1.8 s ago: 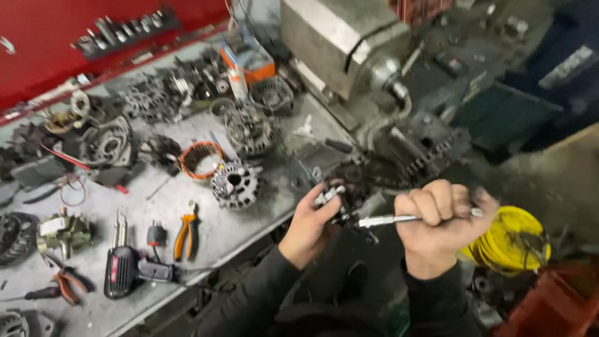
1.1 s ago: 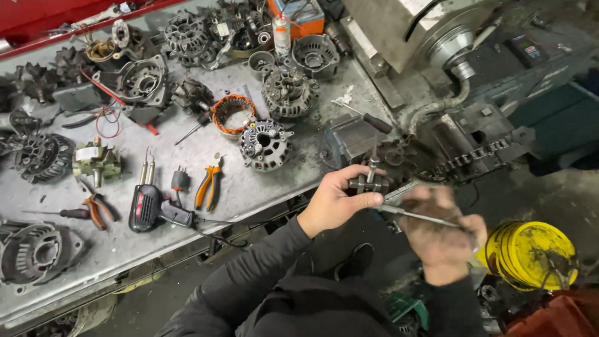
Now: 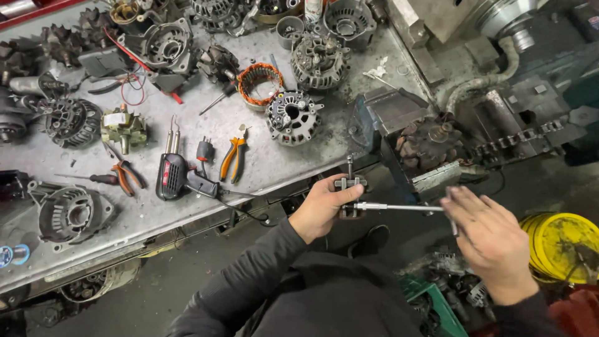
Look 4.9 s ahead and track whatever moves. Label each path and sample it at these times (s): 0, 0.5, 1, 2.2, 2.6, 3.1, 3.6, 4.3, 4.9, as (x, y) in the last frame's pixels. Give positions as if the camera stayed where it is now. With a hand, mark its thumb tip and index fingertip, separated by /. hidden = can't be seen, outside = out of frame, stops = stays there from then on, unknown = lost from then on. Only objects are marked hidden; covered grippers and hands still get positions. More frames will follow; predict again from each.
chrome T-handle socket wrench: (407, 208) (420, 208) (423, 205) (415, 186) (412, 185) (409, 179) (407, 182) (413, 180) (423, 183)
left hand: (360, 188)/(362, 181) (369, 188)/(372, 182) (367, 192)/(371, 185) (366, 184)/(369, 176) (357, 176)/(360, 166) (348, 182)/(353, 164) (352, 187)/(351, 176) (347, 185)/(349, 175) (358, 199)/(357, 180)
right hand: (452, 219)/(440, 199) (481, 185)/(463, 209) (468, 191)/(470, 163) (494, 171)/(453, 164) (420, 178)/(435, 156) (410, 178)/(430, 158) (406, 177)/(424, 154) (411, 183)/(432, 157) (425, 178)/(434, 163)

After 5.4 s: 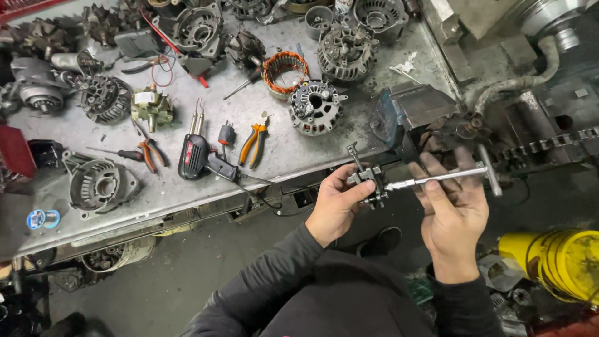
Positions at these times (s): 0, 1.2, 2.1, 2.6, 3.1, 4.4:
chrome T-handle socket wrench: (436, 178) (431, 175) (430, 175) (429, 168) (437, 148) (411, 157)
small metal bearing puller: (367, 180) (364, 181) (367, 178) (363, 176) (367, 154) (354, 164)
left hand: (370, 185)/(369, 168) (365, 182)/(370, 171) (366, 179)/(372, 169) (364, 177)/(365, 162) (371, 155)/(369, 140) (358, 162)/(360, 153)
right hand: (431, 177)/(453, 149) (431, 174)/(445, 161) (424, 176)/(442, 156) (421, 172)/(436, 152) (423, 150)/(437, 128) (426, 154)/(430, 130)

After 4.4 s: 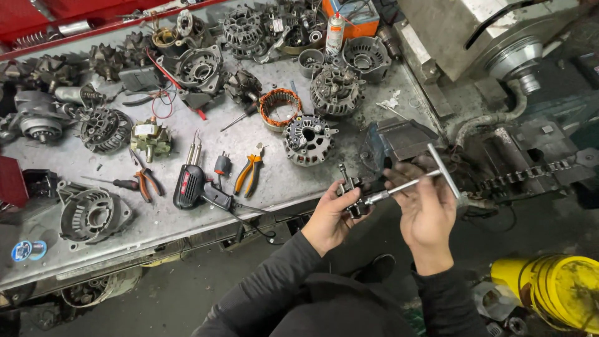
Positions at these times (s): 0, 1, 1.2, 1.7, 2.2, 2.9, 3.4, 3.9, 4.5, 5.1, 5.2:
chrome T-handle socket wrench: (404, 185) (291, 171) (293, 175) stops
small metal bearing puller: (351, 192) (203, 148) (195, 132) (186, 131) (177, 136) (237, 219) (361, 207) (389, 284) (351, 202) (379, 209) (376, 211)
left hand: (355, 190)/(356, 181) (203, 143)/(194, 140) (198, 124)/(190, 123) (188, 121)/(178, 123) (172, 122)/(161, 126) (207, 189)/(234, 213) (363, 193)/(364, 205) (386, 287)/(376, 293) (348, 196)/(353, 185) (377, 204)/(384, 192) (372, 206)/(379, 195)
right hand: (418, 183)/(420, 161) (273, 180)/(267, 169) (225, 224)/(235, 218) (219, 215)/(233, 220) (223, 249)/(243, 245) (287, 124)/(291, 138) (349, 52)/(348, 71) (421, 21)/(411, 36) (378, 216)/(379, 211) (395, 225)/(393, 224) (392, 232)/(392, 223)

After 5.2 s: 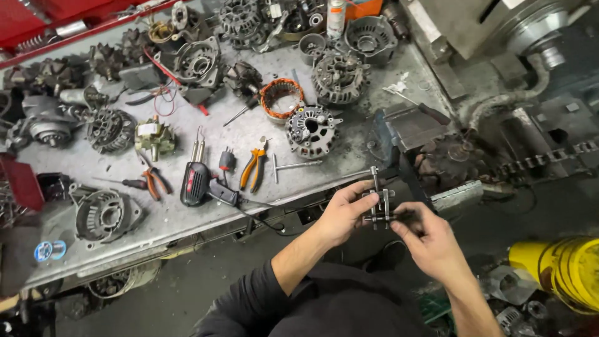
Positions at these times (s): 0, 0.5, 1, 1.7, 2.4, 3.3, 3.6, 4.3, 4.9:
small metal bearing puller: (379, 202) (371, 212) (381, 216) (379, 215) (378, 217) (388, 226) stops
left hand: (375, 197)/(382, 184) (368, 209)/(374, 196) (370, 213)/(382, 197) (364, 227)/(378, 195) (368, 224)/(382, 198) (383, 227)/(391, 205) stops
right hand: (397, 224)/(397, 214) (387, 229)/(389, 221) (398, 235)/(399, 227) (396, 239)/(396, 228) (397, 240)/(399, 228) (398, 237)/(390, 235) (406, 236)/(396, 231) (401, 245)/(397, 233) (400, 247)/(398, 233)

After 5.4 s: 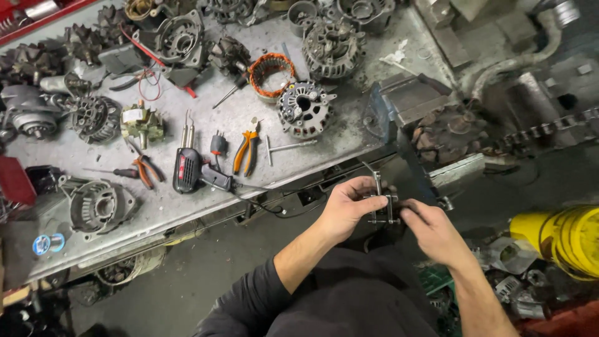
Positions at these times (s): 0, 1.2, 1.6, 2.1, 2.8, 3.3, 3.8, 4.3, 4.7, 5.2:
small metal bearing puller: (382, 203) (413, 190) (405, 193) (403, 195) (399, 190) (402, 231) (389, 233) (390, 243) (386, 239) (387, 239)
left hand: (383, 201)/(386, 185) (418, 170)/(414, 169) (412, 167)/(417, 166) (413, 172)/(412, 168) (406, 168)/(402, 161) (423, 228)/(416, 224) (403, 229)/(405, 228) (401, 255)/(405, 248) (399, 249)/(403, 241) (395, 254)/(400, 246)
right hand: (405, 217)/(396, 208) (429, 215)/(415, 198) (426, 204)/(423, 203) (419, 219)/(420, 208) (410, 229)/(415, 207) (423, 204)/(422, 196) (438, 218)/(429, 233) (429, 224)/(437, 219) (467, 217)/(443, 237) (435, 221)/(433, 246)

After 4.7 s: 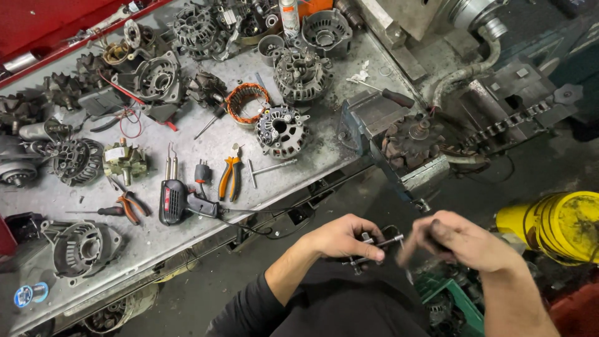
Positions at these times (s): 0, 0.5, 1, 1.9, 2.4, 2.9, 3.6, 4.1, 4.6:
small metal bearing puller: (369, 249) (369, 249) (367, 249) (444, 138) (444, 122) (440, 127) (433, 126) (426, 125) (426, 125)
left hand: (381, 257)/(385, 248) (378, 263)/(383, 254) (377, 258)/(383, 248) (451, 128)/(454, 115) (454, 123)/(454, 102) (439, 124)/(435, 114) (420, 131)/(422, 110) (419, 135)/(419, 109) (417, 138)/(412, 112)
right hand: (436, 219)/(418, 240) (411, 226)/(413, 251) (409, 246)/(404, 271) (430, 172)/(452, 130) (440, 146)/(451, 119) (429, 148)/(442, 124) (430, 145)/(442, 121) (441, 132)/(442, 130) (442, 132)/(444, 124)

